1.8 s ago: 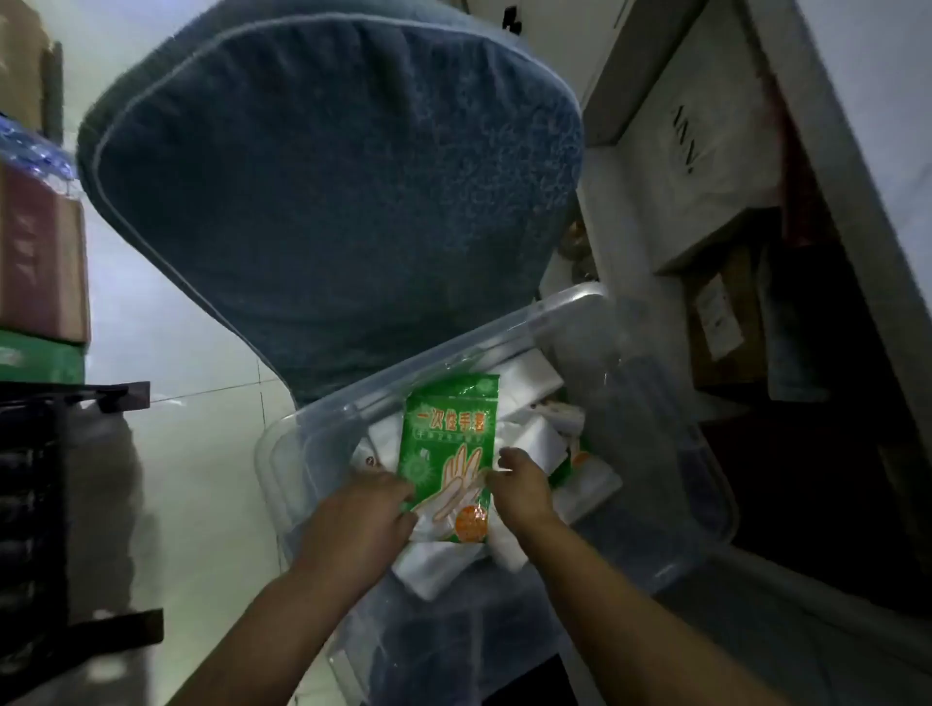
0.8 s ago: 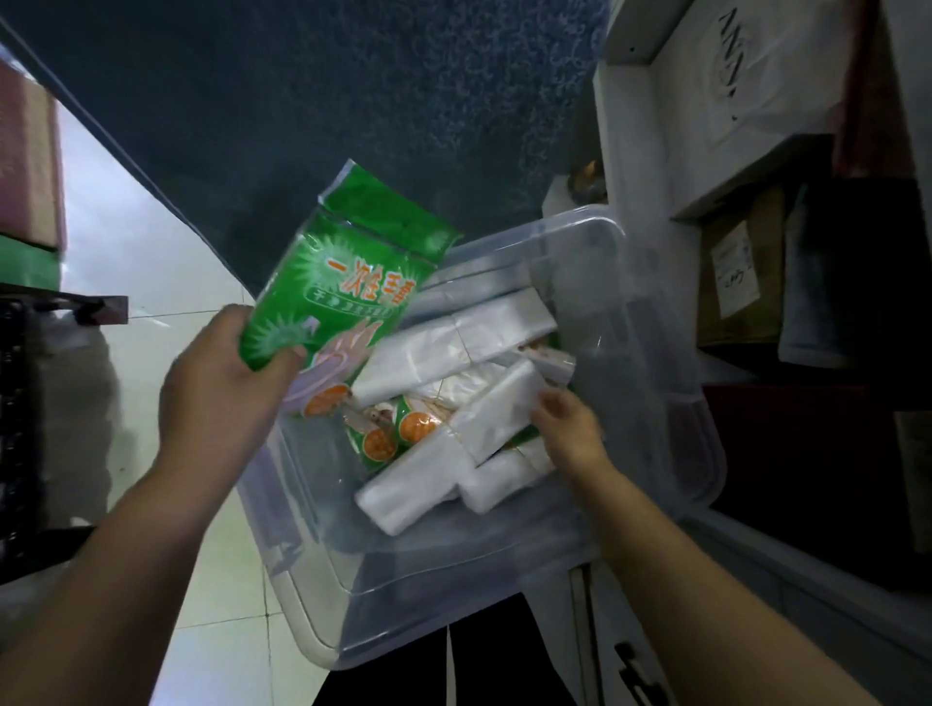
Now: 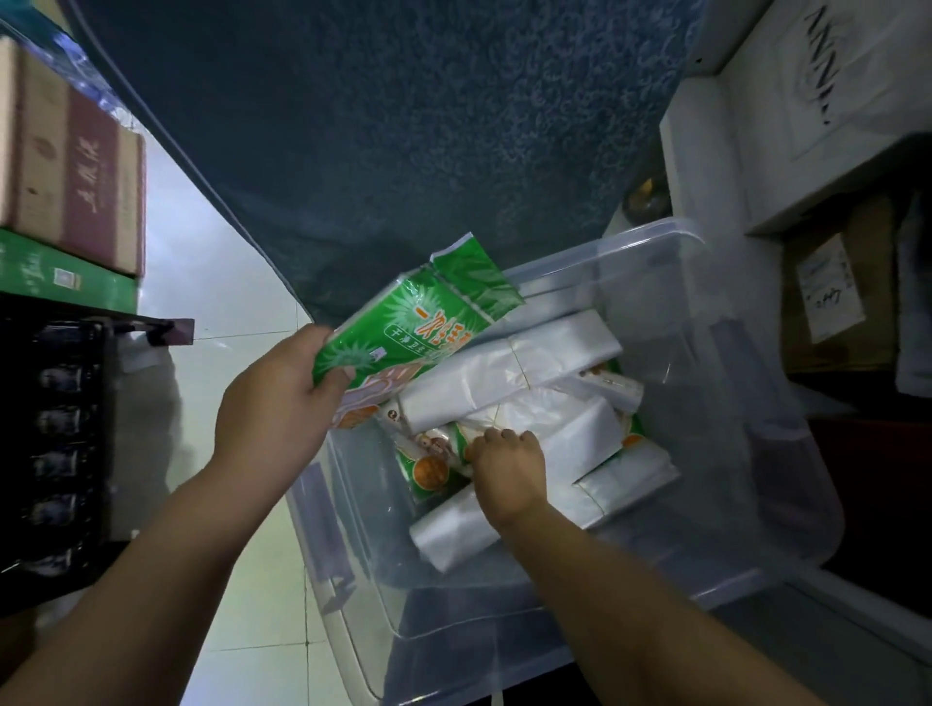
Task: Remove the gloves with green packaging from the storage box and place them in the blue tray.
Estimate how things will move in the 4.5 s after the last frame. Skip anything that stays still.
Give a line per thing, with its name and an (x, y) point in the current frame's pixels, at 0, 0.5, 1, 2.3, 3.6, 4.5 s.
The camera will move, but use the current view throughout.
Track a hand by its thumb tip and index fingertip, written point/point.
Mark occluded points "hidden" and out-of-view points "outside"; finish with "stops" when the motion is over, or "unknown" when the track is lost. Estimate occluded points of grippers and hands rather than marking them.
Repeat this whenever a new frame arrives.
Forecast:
green glove packet: (412, 329) (390, 326) (763, 321) hidden hidden hidden
green glove packet: (463, 441) (527, 677) hidden hidden hidden hidden
left hand: (341, 360)/(343, 345) (307, 367)/(304, 353) (649, 429)/(721, 385) unknown
right hand: (497, 503)/(489, 487) (651, 531)/(633, 499) unknown

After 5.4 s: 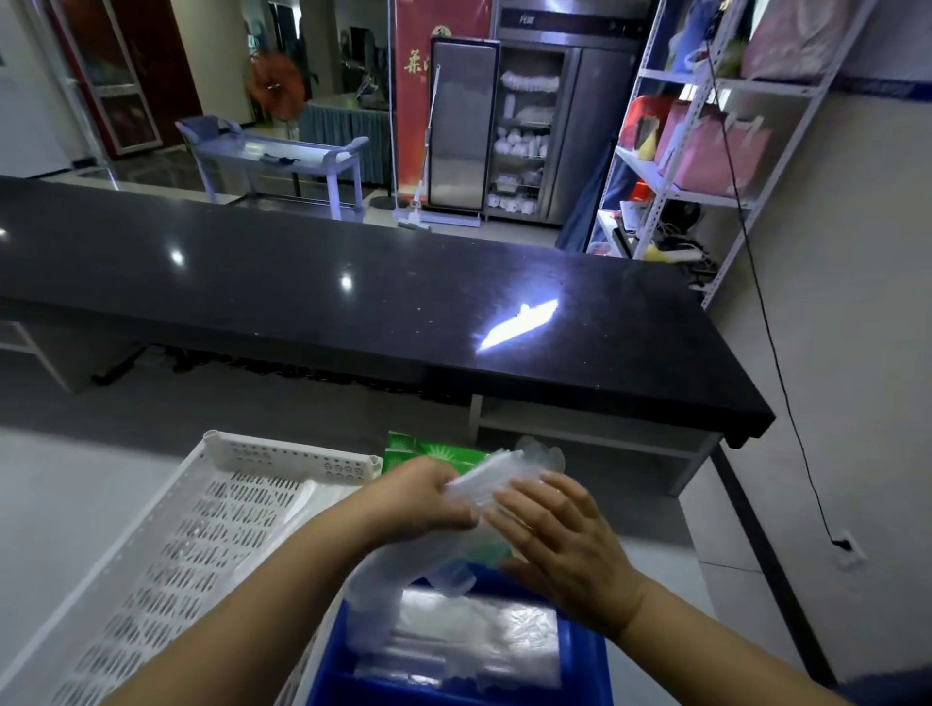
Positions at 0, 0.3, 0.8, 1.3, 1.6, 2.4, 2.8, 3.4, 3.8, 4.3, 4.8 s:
loose clear plastic gloves: (444, 524) (474, 492) (476, 525) (485, 528) (475, 531) (466, 543) (476, 543) (482, 537) (486, 544) stops
left hand: (479, 516)/(465, 516) (487, 505)/(483, 490) (444, 534)/(453, 523) (445, 582)/(467, 554) (441, 581)/(464, 549) (408, 556)/(428, 540) (425, 568)/(443, 542) (437, 520)/(435, 509) (433, 588)/(440, 567) (413, 589)/(418, 571) (410, 592)/(422, 543)
right hand: (491, 552)/(489, 505) (493, 480)/(495, 465) (530, 545)/(517, 543) (507, 540)/(503, 500) (506, 567)/(493, 520) (523, 556)/(503, 541) (520, 570)/(504, 536) (501, 569)/(487, 561) (503, 553)/(491, 529) (541, 551)/(516, 536) (536, 570)/(533, 564)

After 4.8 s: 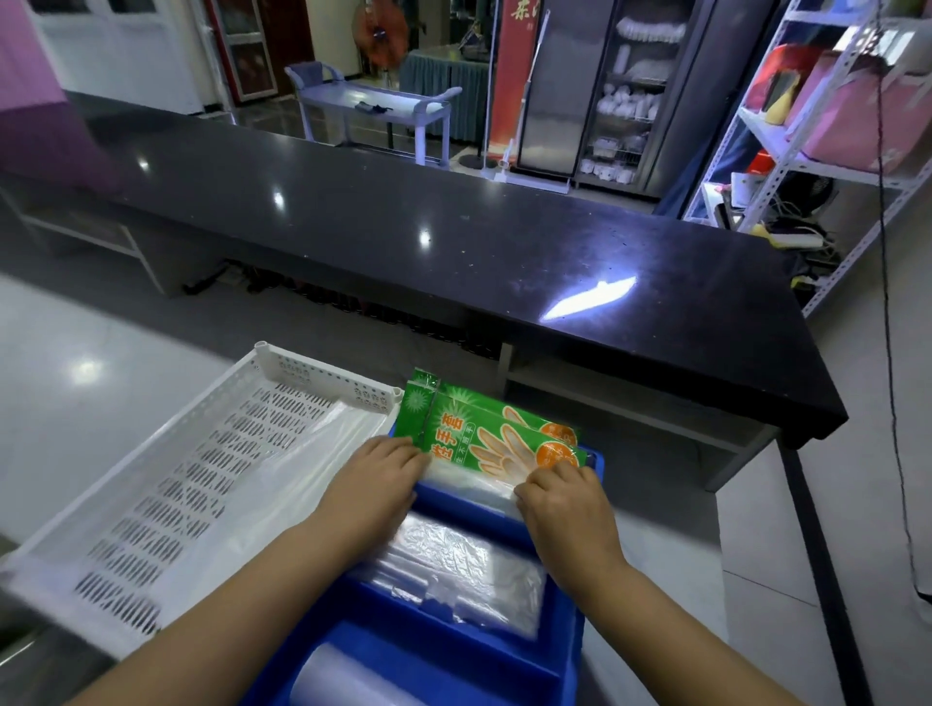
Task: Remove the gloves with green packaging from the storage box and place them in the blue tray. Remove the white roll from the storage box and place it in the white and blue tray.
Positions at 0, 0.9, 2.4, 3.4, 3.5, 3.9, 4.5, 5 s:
left hand: (404, 517)/(423, 475) outside outside outside outside outside outside outside
right hand: (530, 525)/(527, 518) outside outside outside outside outside outside outside

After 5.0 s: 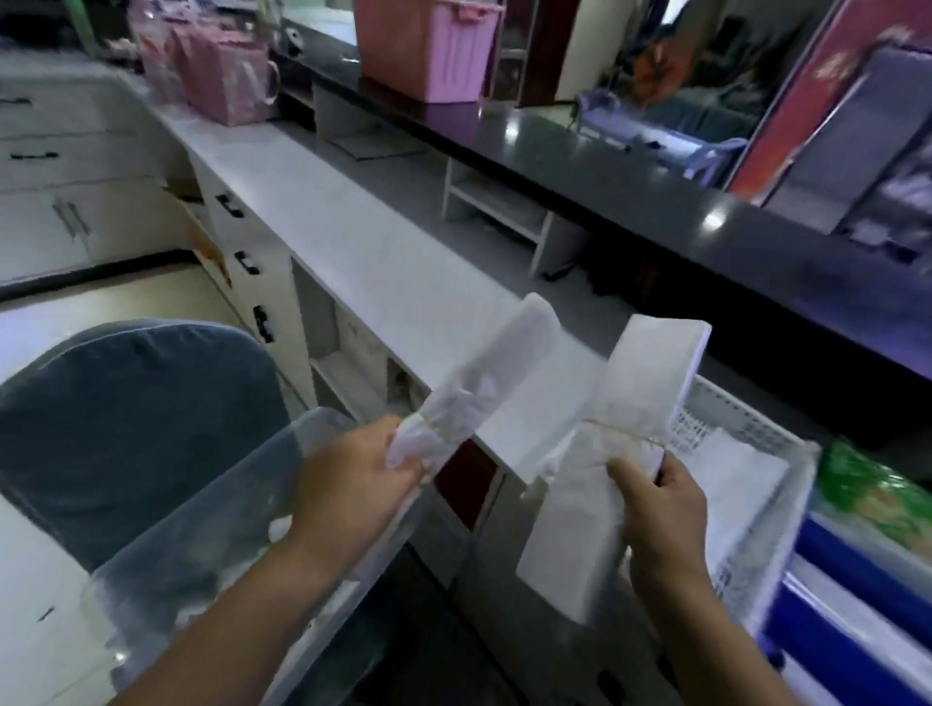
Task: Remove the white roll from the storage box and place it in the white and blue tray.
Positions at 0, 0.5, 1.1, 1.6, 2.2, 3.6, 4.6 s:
long banded white bag bundle: (437, 429) (744, 385) (686, 406) (727, 365) (727, 365) (727, 365) hidden
long banded white bag bundle: (619, 448) (838, 450) (802, 443) (742, 411) (642, 356) (759, 409) (754, 463)
loose white plastic bags: (731, 488) (731, 488) (731, 488) (731, 488) (715, 515) (675, 461) (701, 433)
left hand: (425, 450)/(416, 450) (681, 411)/(664, 405) (657, 456)/(680, 428) (729, 422)/(729, 419) (629, 359)/(622, 355) (632, 452)/(648, 449) (509, 462)/(510, 460)
right hand: (607, 462)/(609, 451) (816, 466)/(820, 453) (785, 461)/(788, 451) (736, 427)/(733, 416) (703, 494)/(665, 459) (687, 465)/(677, 402) (618, 460)/(602, 443)

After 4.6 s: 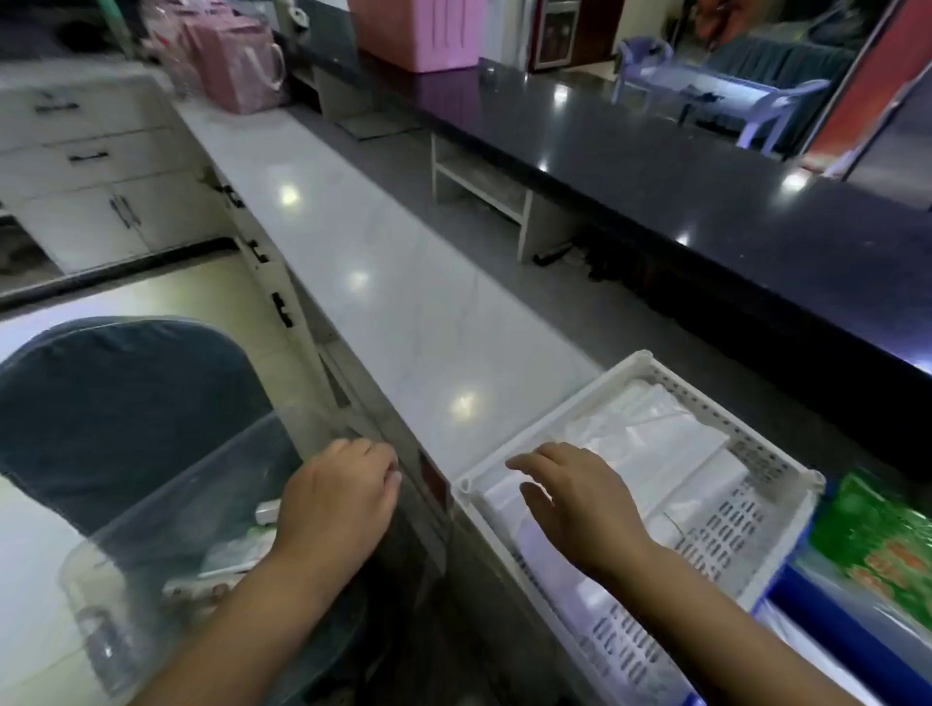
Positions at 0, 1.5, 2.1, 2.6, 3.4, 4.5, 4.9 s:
small banded translucent bag bundle: hidden (251, 538) (248, 529) (166, 520) (155, 553) (49, 439) (148, 430)
small banded translucent bag bundle: hidden (277, 539) (277, 539) (277, 539) (299, 557) (23, 488) (113, 445)
left hand: (388, 489)/(386, 488) (154, 559)/(164, 557) (198, 551)/(203, 554) (167, 516)/(167, 517) (152, 546)/(153, 544) (69, 428)/(65, 428) (136, 379)/(171, 391)
right hand: (523, 491)/(506, 470) (279, 578)/(259, 552) (259, 522)/(257, 528) (270, 523)/(262, 524) (302, 566)/(302, 549) (56, 461)/(58, 441) (118, 457)/(174, 424)

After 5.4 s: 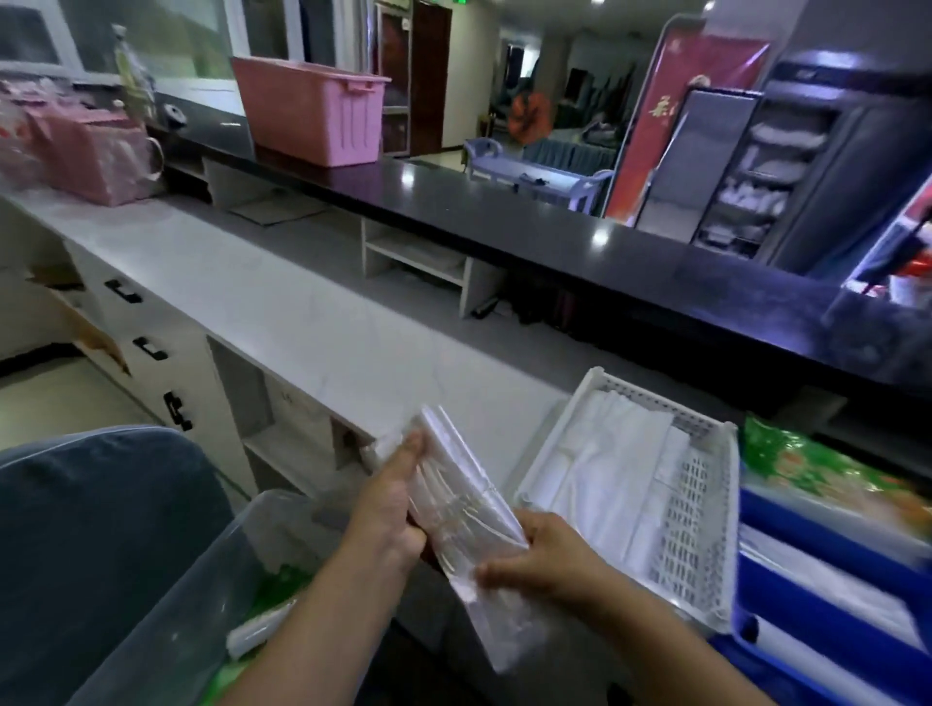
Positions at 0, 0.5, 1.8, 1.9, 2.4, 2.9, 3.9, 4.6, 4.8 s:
small banded translucent bag bundle: (463, 524) (920, 630) outside outside (864, 552) (873, 541) (885, 530) (908, 540) (916, 543)
small banded translucent bag bundle: (475, 550) (859, 637) outside outside (835, 572) (842, 562) (853, 547) hidden hidden
flat stack of clear bags: (823, 587) (823, 587) (862, 598) (873, 598) (866, 601) (877, 595) (862, 584) (889, 591) hidden
left hand: (429, 427)/(439, 446) (722, 462)/(730, 487) (815, 561)/(807, 562) (827, 566)/(817, 567) (840, 578)/(824, 579) (846, 573)/(836, 578) (779, 583)/(790, 551) (684, 562)/(684, 555) (622, 606)/(628, 597)
right hand: (475, 576)/(475, 552) (843, 672)/(848, 649) outside outside (894, 591)/(872, 585) (881, 580)/(851, 560) (905, 605)/(888, 571) (803, 526)/(795, 535) (732, 524)/(714, 524)

